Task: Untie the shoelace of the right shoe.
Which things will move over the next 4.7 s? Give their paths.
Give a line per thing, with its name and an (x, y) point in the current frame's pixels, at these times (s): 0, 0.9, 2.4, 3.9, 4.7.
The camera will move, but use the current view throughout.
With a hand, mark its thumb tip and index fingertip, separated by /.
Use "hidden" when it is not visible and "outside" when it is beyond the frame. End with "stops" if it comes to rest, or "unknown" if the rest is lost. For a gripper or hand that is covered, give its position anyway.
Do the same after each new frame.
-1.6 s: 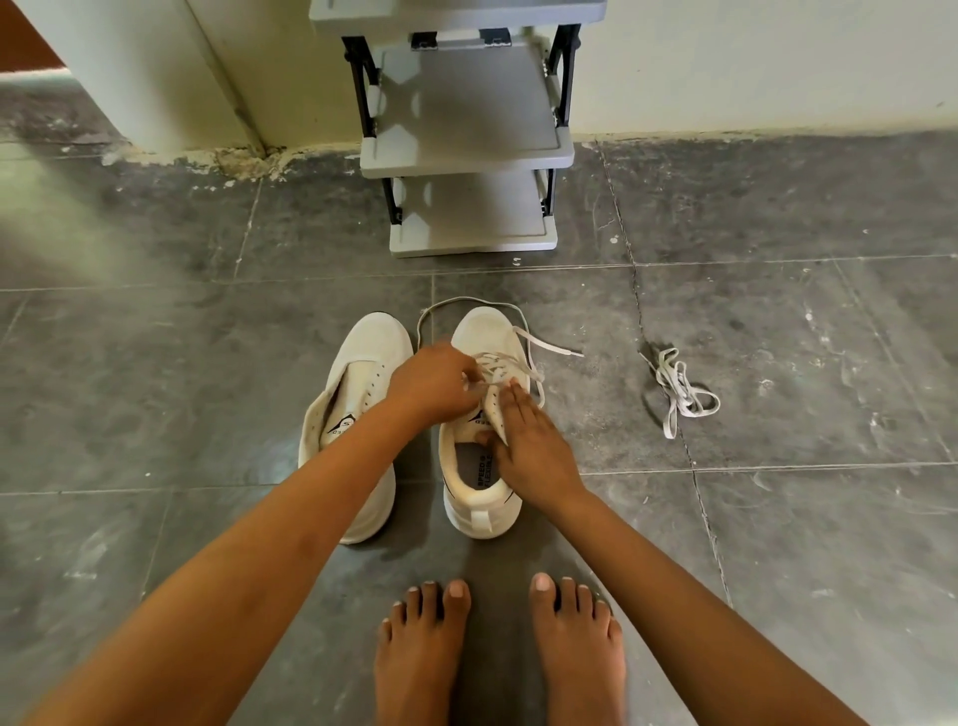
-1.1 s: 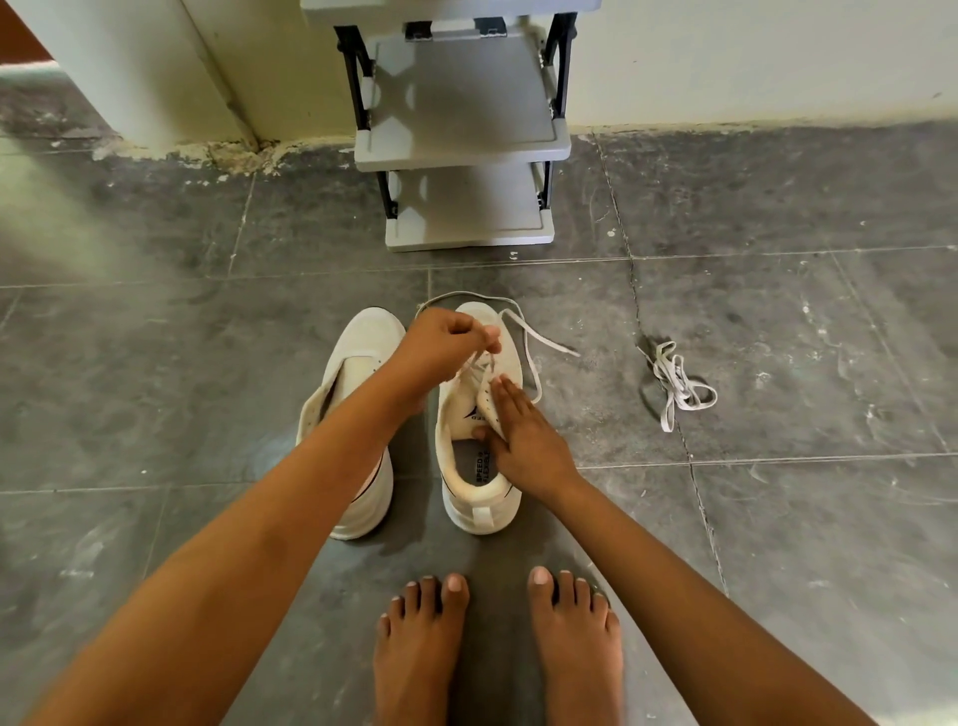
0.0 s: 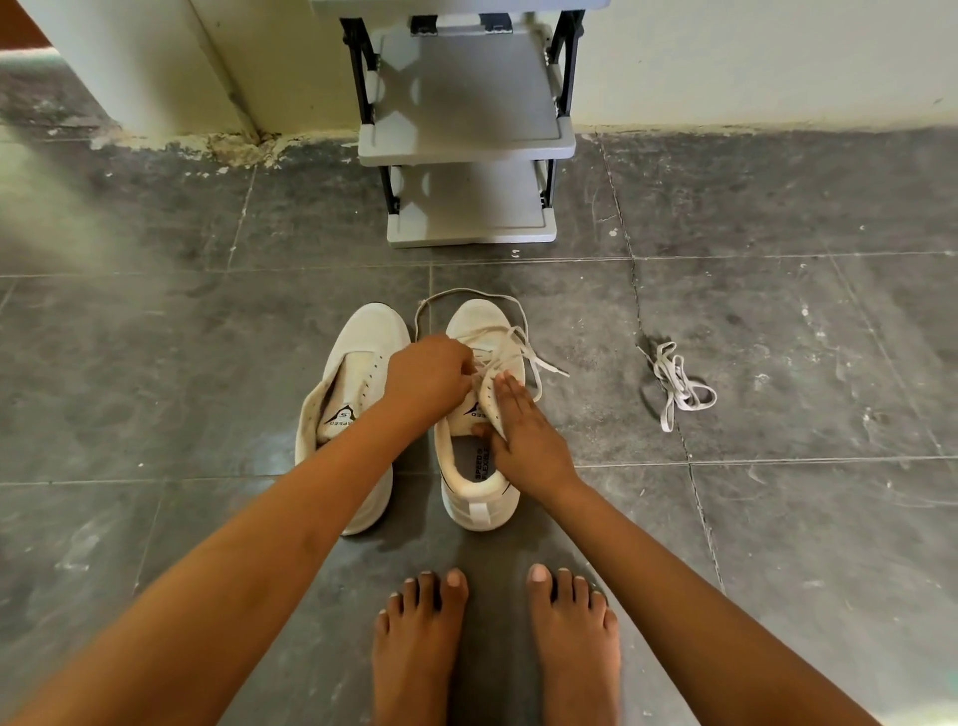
white shoelace: (504, 347) (508, 347) (504, 366) (465, 356) (477, 369)
left hand: (470, 367)/(470, 365) (487, 358)/(487, 356) (471, 371)/(469, 363) (444, 395)/(447, 388) (470, 393)/(463, 391)
right hand: (481, 420)/(497, 368) (482, 419)/(495, 368) (482, 423)/(492, 372) (464, 364)/(457, 367) (478, 386)/(484, 376)

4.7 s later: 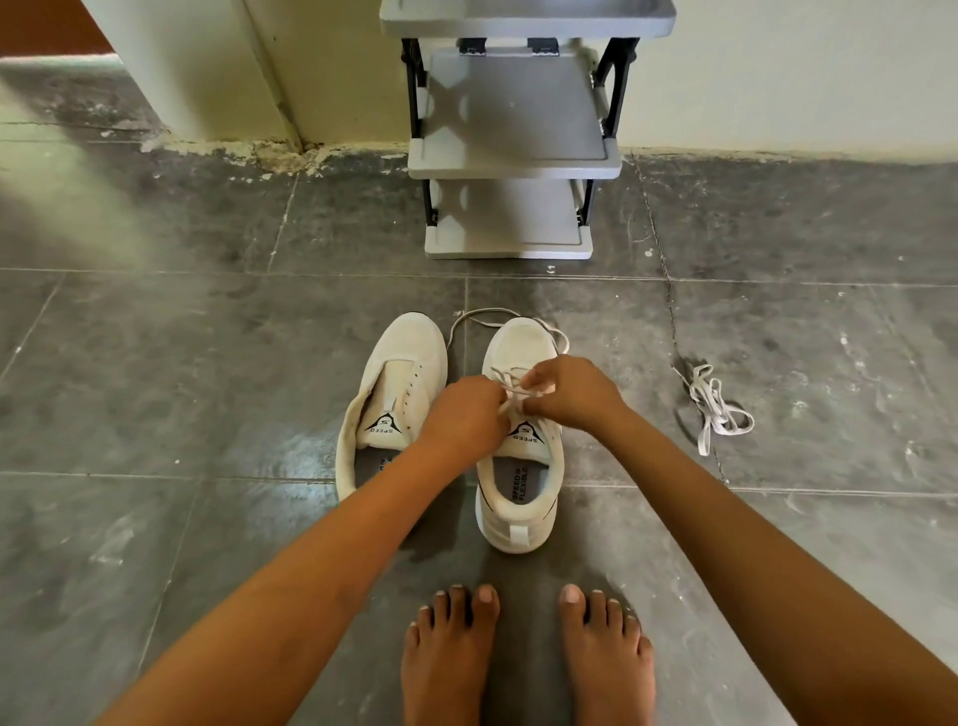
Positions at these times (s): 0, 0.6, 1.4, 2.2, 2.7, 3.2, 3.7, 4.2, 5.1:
white shoelace: (516, 383) (513, 371) (516, 376) (516, 379) (523, 378) (538, 344) (553, 351) (553, 355) (526, 374)
left hand: (510, 407)/(501, 404) (514, 407)/(508, 401) (510, 401)/(507, 404) (511, 402)/(511, 401) (511, 406)/(510, 401) (512, 408)/(514, 405) (505, 404)/(508, 385) (488, 397)/(489, 392) (502, 404)/(497, 408)
right hand: (518, 400)/(522, 390) (523, 384)/(524, 372) (517, 395)/(527, 389) (519, 395)/(527, 389) (524, 395)/(528, 377) (530, 375)/(526, 357) (545, 368)/(590, 317) (553, 404)/(547, 364) (524, 384)/(533, 383)

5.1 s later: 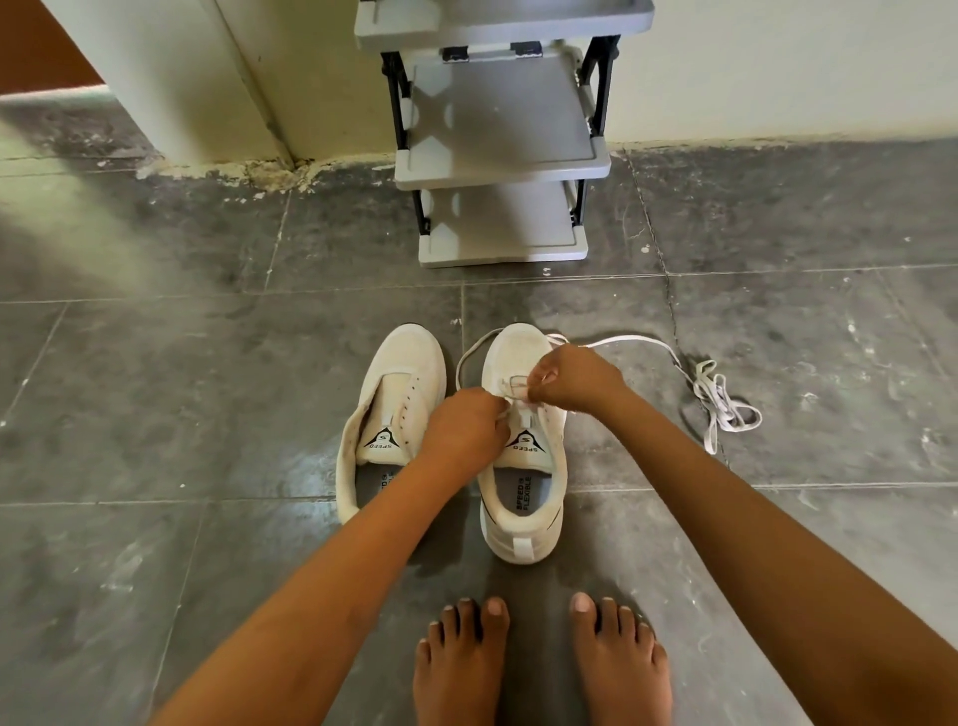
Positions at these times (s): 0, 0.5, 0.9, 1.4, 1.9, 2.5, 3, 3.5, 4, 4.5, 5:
white shoelace: (524, 380) (516, 357) (516, 376) (508, 346) (499, 333) (517, 354) (510, 375) (518, 369) (510, 376) (506, 376) (525, 341)
left hand: (500, 412)/(496, 417) (505, 413)/(498, 415) (505, 408)/(499, 415) (505, 414)/(500, 413) (506, 414)/(499, 422) (509, 413)/(499, 419) (508, 410)/(499, 417) (507, 413)/(499, 417) (508, 413)/(503, 415) (507, 416)/(503, 416) (498, 413)/(504, 399)
right hand: (523, 391)/(532, 389) (506, 343)/(511, 357) (535, 386)/(526, 382) (513, 375)/(521, 359) (485, 313)/(490, 318) (517, 352)/(528, 369) (525, 398)/(530, 387) (529, 368)/(535, 371) (534, 388)/(531, 376) (540, 383)/(530, 371) (552, 349)/(585, 324)

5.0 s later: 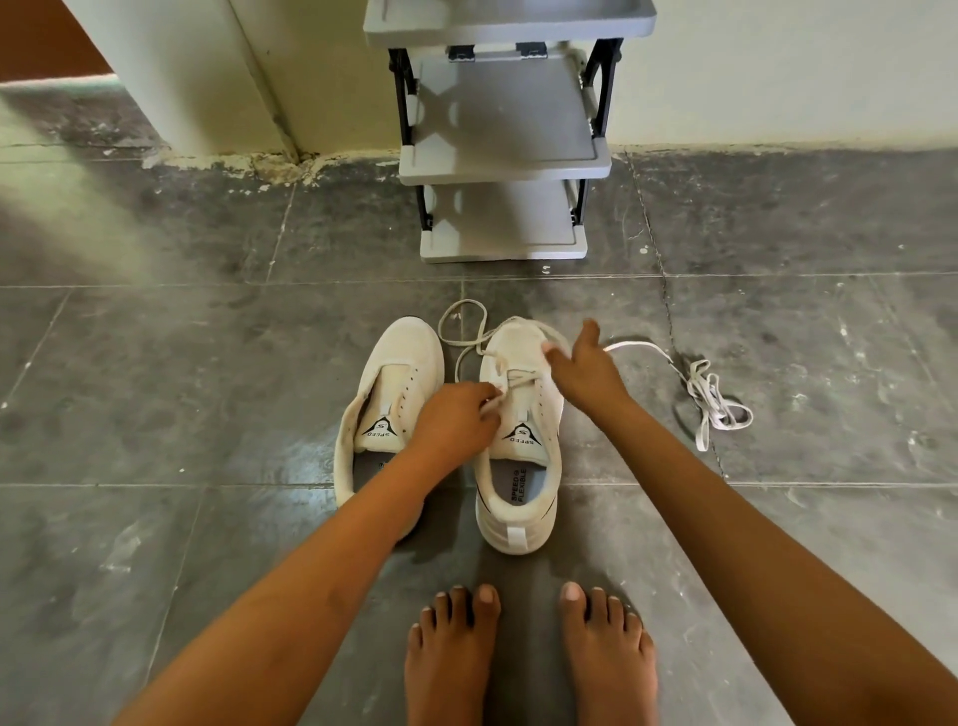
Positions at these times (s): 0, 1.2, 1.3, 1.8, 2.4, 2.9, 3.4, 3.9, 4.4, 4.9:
white shoelace: (522, 335) (527, 367) (526, 369) (518, 371) (537, 354) (544, 332) (532, 368) (530, 367) (536, 327) (525, 362)
left hand: (494, 404)/(501, 391) (509, 380)/(508, 375) (511, 373)/(505, 372) (502, 393)/(503, 377) (520, 374)/(518, 363) (551, 328)/(560, 339) (495, 376)/(491, 377) (504, 394)/(503, 383) (542, 322)/(538, 329) (503, 376)/(493, 383)
right hand: (548, 343)/(581, 320) (508, 442)/(542, 383) (509, 441)/(541, 383) (505, 443)/(532, 387) stops

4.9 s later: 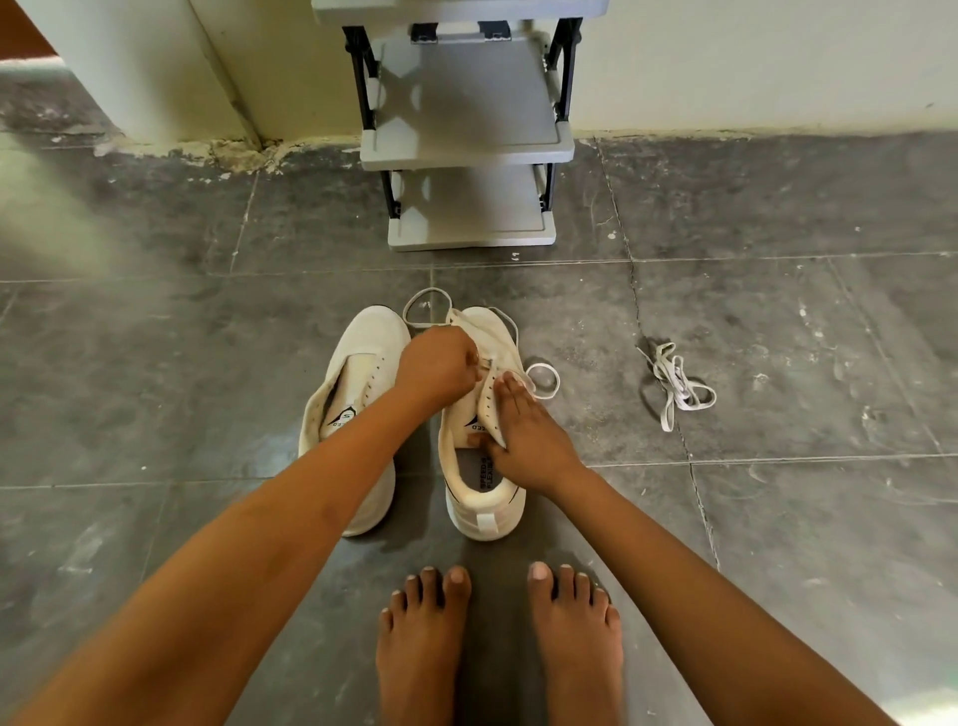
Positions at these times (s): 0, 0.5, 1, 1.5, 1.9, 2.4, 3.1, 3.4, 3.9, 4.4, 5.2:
white shoelace: (493, 349) (509, 329) (517, 347) (521, 351) (518, 352) (506, 345) (501, 323) (512, 352) (513, 325) (523, 359) (530, 358)
left hand: (471, 363)/(461, 371) (498, 326)/(509, 279) (465, 379)/(470, 346) (476, 373)/(467, 367) (470, 368)/(472, 360) (486, 343)/(493, 335) (488, 307)/(495, 312) (467, 370)/(470, 358) (506, 304)/(507, 310) (483, 367)/(473, 371) (466, 359)/(460, 363)

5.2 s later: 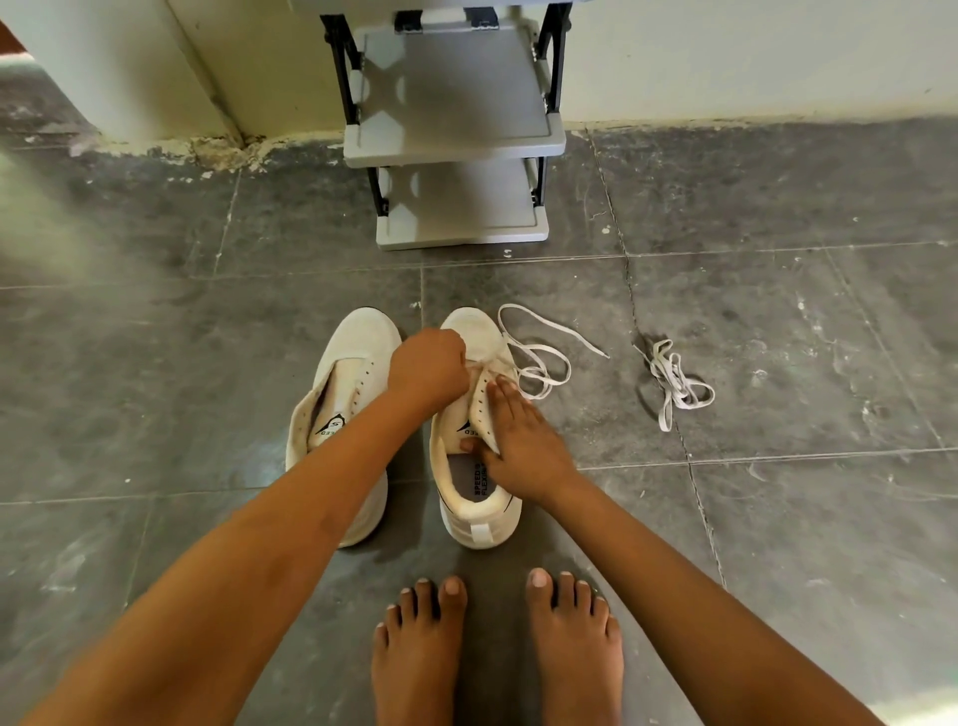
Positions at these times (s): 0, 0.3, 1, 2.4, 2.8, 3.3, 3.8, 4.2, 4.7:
white shoelace: (524, 359) (514, 339) (526, 361) (529, 349) (520, 348) (496, 312) (518, 340) (500, 327) (502, 362)
left hand: (458, 362)/(453, 366) (491, 310)/(491, 320) (482, 361)/(481, 372) (466, 393)/(445, 360) (455, 398)/(451, 385) (442, 399)/(441, 402) stops
right hand: (466, 434)/(493, 374) (464, 434)/(492, 375) (465, 433)/(492, 376) (486, 397)/(492, 374) (530, 382)/(522, 382) (498, 260)/(499, 263) (529, 379)/(542, 379) (505, 288)/(500, 305) (498, 345)/(502, 353)

